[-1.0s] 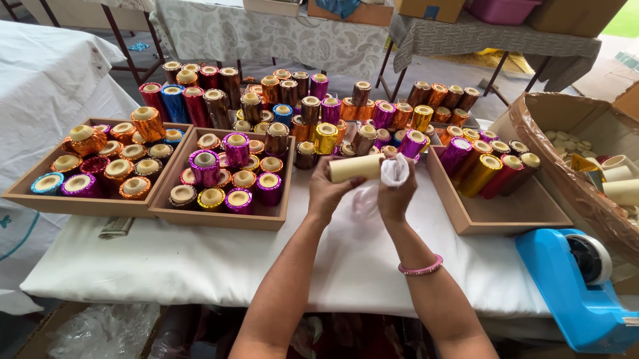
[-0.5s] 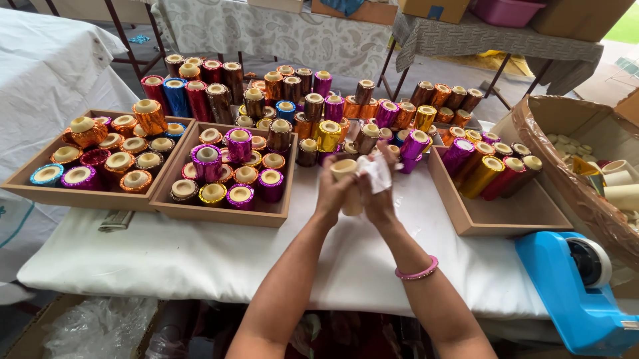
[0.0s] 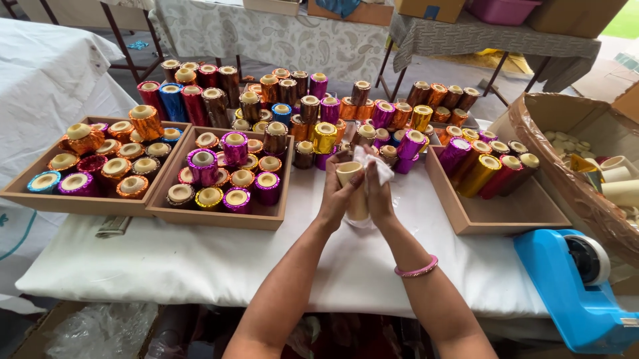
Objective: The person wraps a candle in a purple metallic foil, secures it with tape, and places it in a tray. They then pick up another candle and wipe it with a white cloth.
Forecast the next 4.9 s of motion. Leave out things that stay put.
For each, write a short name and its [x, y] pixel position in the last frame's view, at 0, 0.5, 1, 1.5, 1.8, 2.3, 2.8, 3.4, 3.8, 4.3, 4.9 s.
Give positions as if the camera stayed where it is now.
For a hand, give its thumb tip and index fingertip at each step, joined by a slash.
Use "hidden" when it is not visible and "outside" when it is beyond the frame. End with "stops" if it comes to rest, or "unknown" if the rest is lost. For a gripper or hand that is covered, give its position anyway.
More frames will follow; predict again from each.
cream cylindrical candle: [353, 189] [364, 176] [363, 191] [339, 181] [330, 178] [315, 172] [327, 171] [341, 163] [353, 185] [339, 166] [359, 178]
white cloth: [373, 175] [396, 172] [380, 176] [363, 190] [351, 189] [343, 206] [354, 203] [361, 198] [372, 189] [339, 189] [362, 202]
left hand: [352, 168]/[348, 155] [363, 183]/[348, 157] [359, 194]/[363, 170] [337, 163]/[332, 152] [331, 168]/[335, 162] [305, 159]/[305, 154] [323, 157]/[316, 158] [340, 166]/[318, 141] [344, 167]/[347, 185] [327, 162]/[334, 149] [370, 188]/[353, 164]
right hand: [368, 165]/[363, 152] [386, 156]/[389, 155] [365, 168]/[357, 160] [353, 176]/[355, 159] [337, 184]/[348, 152] [341, 180]/[333, 178] [344, 190]/[345, 170] [371, 165]/[362, 161] [379, 163]/[380, 153] [324, 201]/[320, 182] [373, 161]/[365, 165]

